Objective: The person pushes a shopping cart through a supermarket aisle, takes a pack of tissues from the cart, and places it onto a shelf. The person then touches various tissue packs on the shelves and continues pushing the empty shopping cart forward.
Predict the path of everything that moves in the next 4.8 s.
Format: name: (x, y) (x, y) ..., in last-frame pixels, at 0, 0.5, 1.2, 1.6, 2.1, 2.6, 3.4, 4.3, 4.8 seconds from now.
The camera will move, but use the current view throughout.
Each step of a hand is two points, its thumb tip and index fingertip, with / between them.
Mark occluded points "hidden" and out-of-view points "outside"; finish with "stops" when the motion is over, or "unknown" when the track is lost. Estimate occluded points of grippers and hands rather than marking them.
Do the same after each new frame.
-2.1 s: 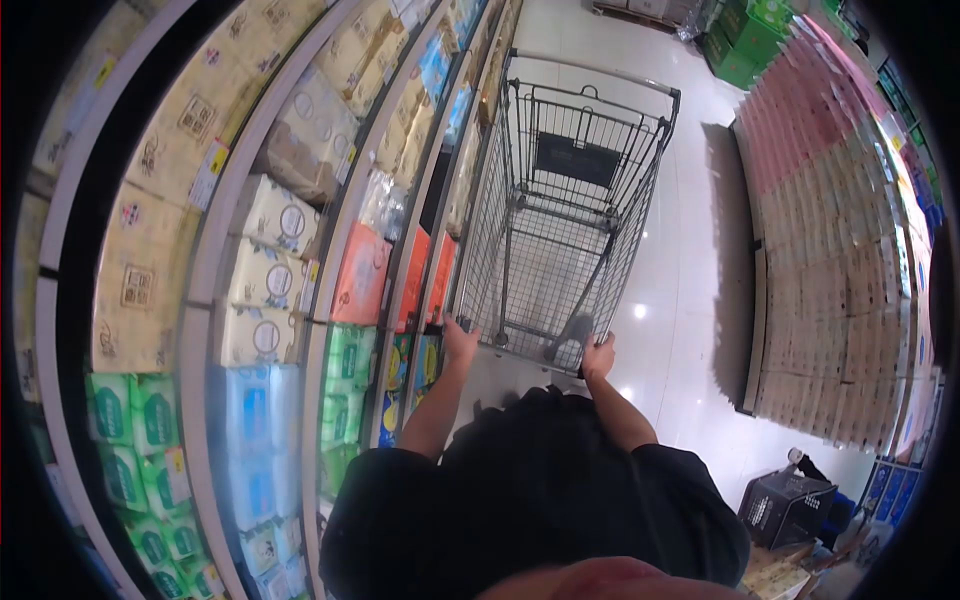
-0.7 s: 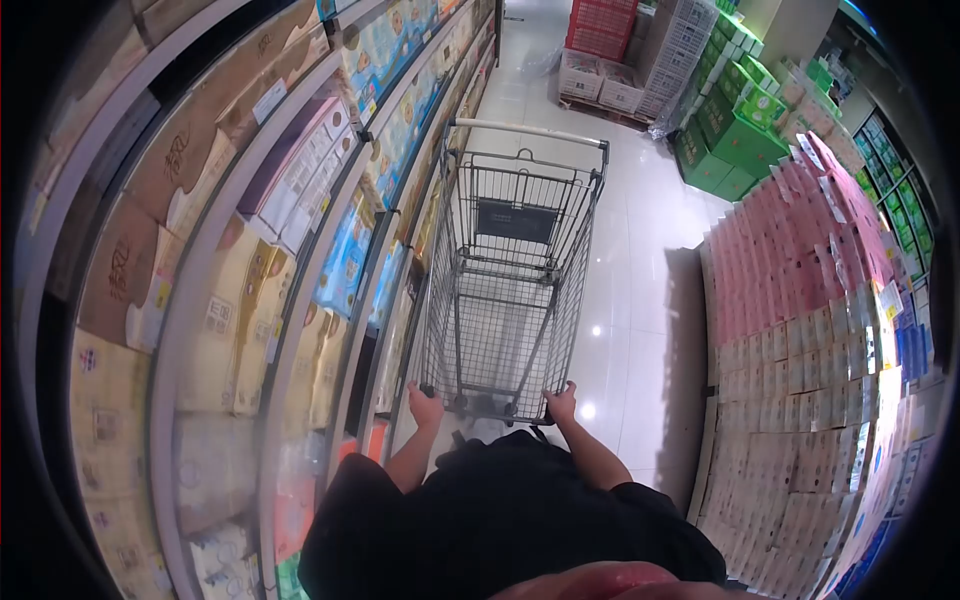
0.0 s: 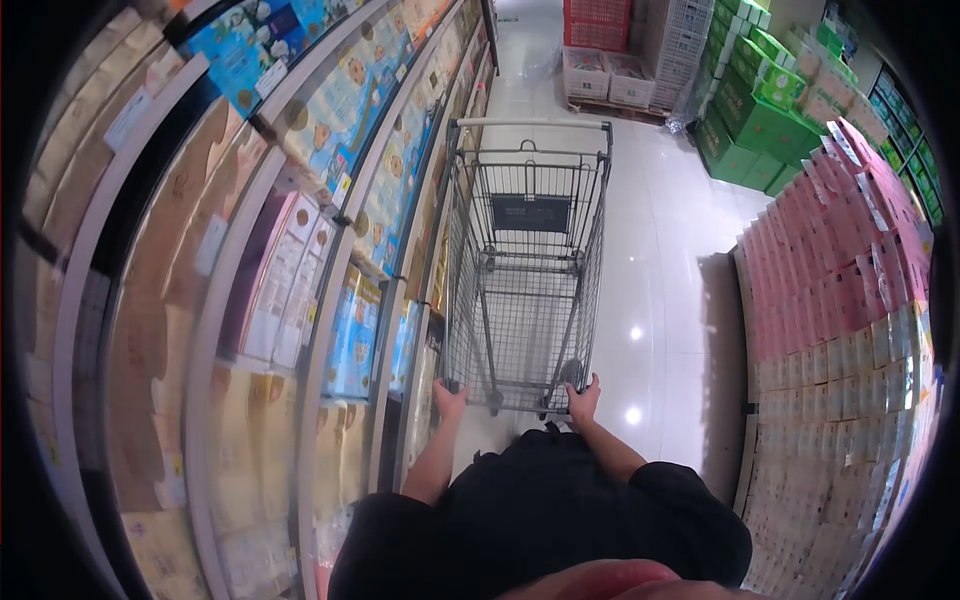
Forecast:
metal wire shopping cart: (526, 274) (530, 214) (527, 151) (517, 127) (513, 109) (516, 105) (519, 118) (544, 59) (530, 61)
left hand: (467, 384)/(440, 378) (474, 318)/(446, 307) (533, 259)/(519, 240) (522, 212)/(514, 203) (524, 181)/(517, 178) (548, 163)/(539, 170) (553, 184)/(548, 189) (548, 38)/(546, 37) (548, 51)/(539, 56)
right hand: (563, 385)/(594, 375) (560, 323)/(589, 301) (566, 230)/(582, 218) (540, 212)/(550, 197) (529, 181)/(540, 170) (566, 157)/(566, 159) (635, 146)/(634, 151) outside outside

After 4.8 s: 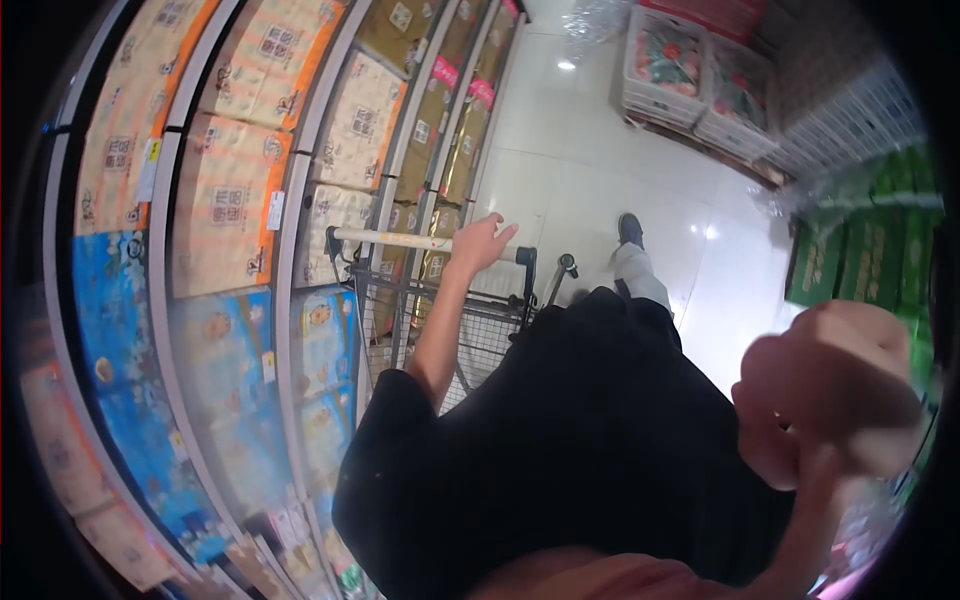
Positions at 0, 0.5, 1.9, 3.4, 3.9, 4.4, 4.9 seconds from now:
metal wire shopping cart: (442, 322) (429, 323) (383, 326) (418, 439) (412, 484) (404, 517) (400, 532)
left hand: (513, 229)/(495, 222) (501, 220)/(487, 221) (394, 248)/(396, 263) (436, 358)/(440, 357) (426, 435)/(435, 431) (328, 536)/(320, 537) (269, 547)/(255, 535)
right hand: (776, 404)/(751, 371) (659, 133)/(644, 116) (440, 134)/(442, 135) (370, 328)/(359, 334) (367, 394)/(357, 395) (369, 453)/(361, 452) (378, 492)/(371, 493)

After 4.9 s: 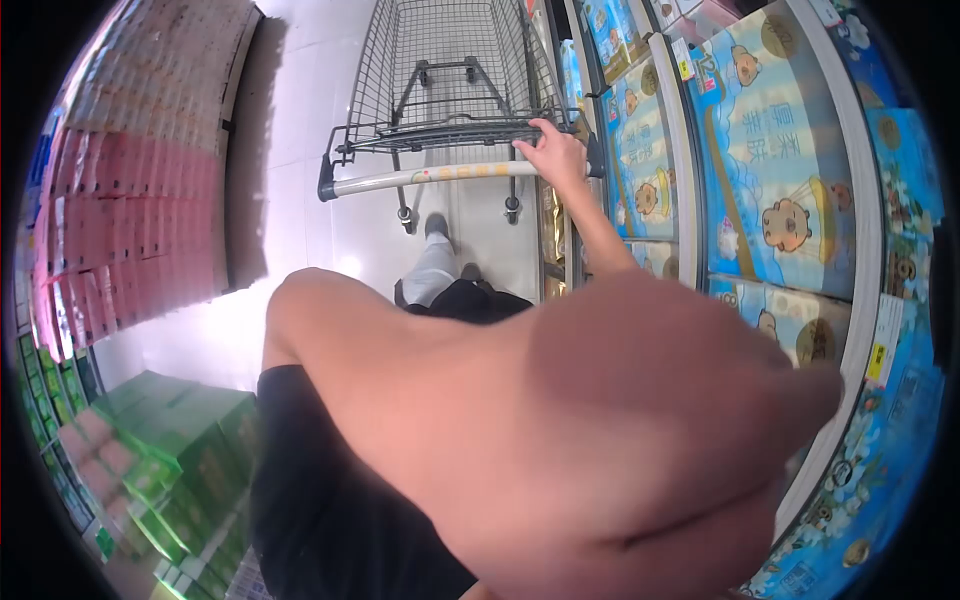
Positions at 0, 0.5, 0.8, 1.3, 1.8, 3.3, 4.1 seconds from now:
metal wire shopping cart: (453, 78) (435, 22) (434, 7) outside outside outside outside
left hand: (633, 490)/(706, 458) (601, 76)/(659, 98) outside outside outside outside outside
right hand: (517, 144)/(533, 125) (503, 72)/(517, 55) (505, 40)/(520, 26) outside outside outside outside

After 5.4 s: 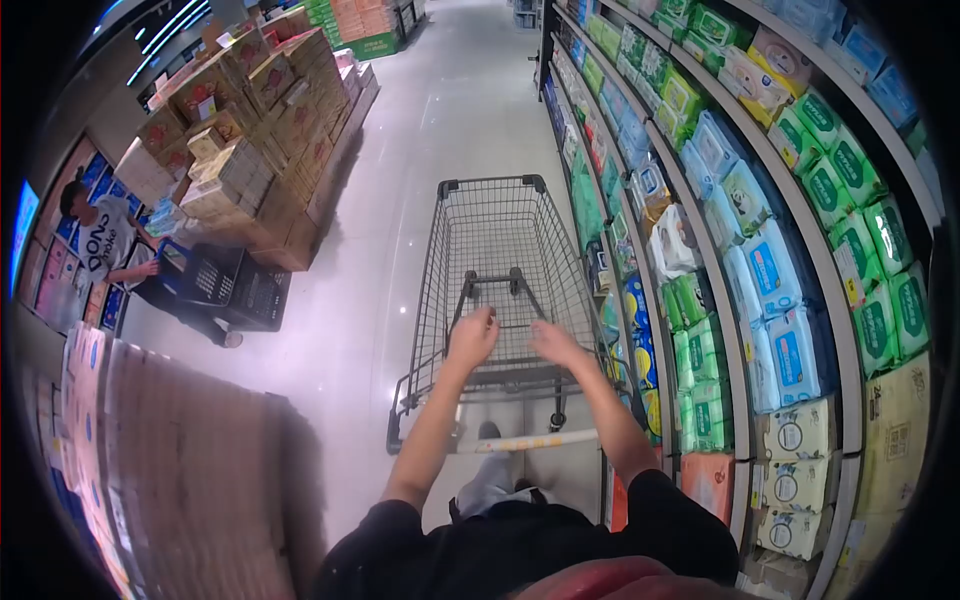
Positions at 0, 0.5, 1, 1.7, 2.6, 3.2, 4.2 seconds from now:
metal wire shopping cart: (499, 292) (513, 283) (518, 276) (520, 269) (506, 264) (508, 256) (495, 209)
left hand: (496, 323)/(492, 316) (516, 351)/(509, 342) (534, 327)/(527, 326) (558, 321)/(555, 318) (592, 334)/(582, 325) (599, 322)/(582, 318) (583, 263)/(571, 262)
right hand: (528, 344)/(533, 326) (528, 361)/(528, 359) (521, 359)/(523, 353) (513, 357)/(509, 347) (526, 341)/(523, 330) (528, 335)/(525, 322) (525, 281)/(526, 274)

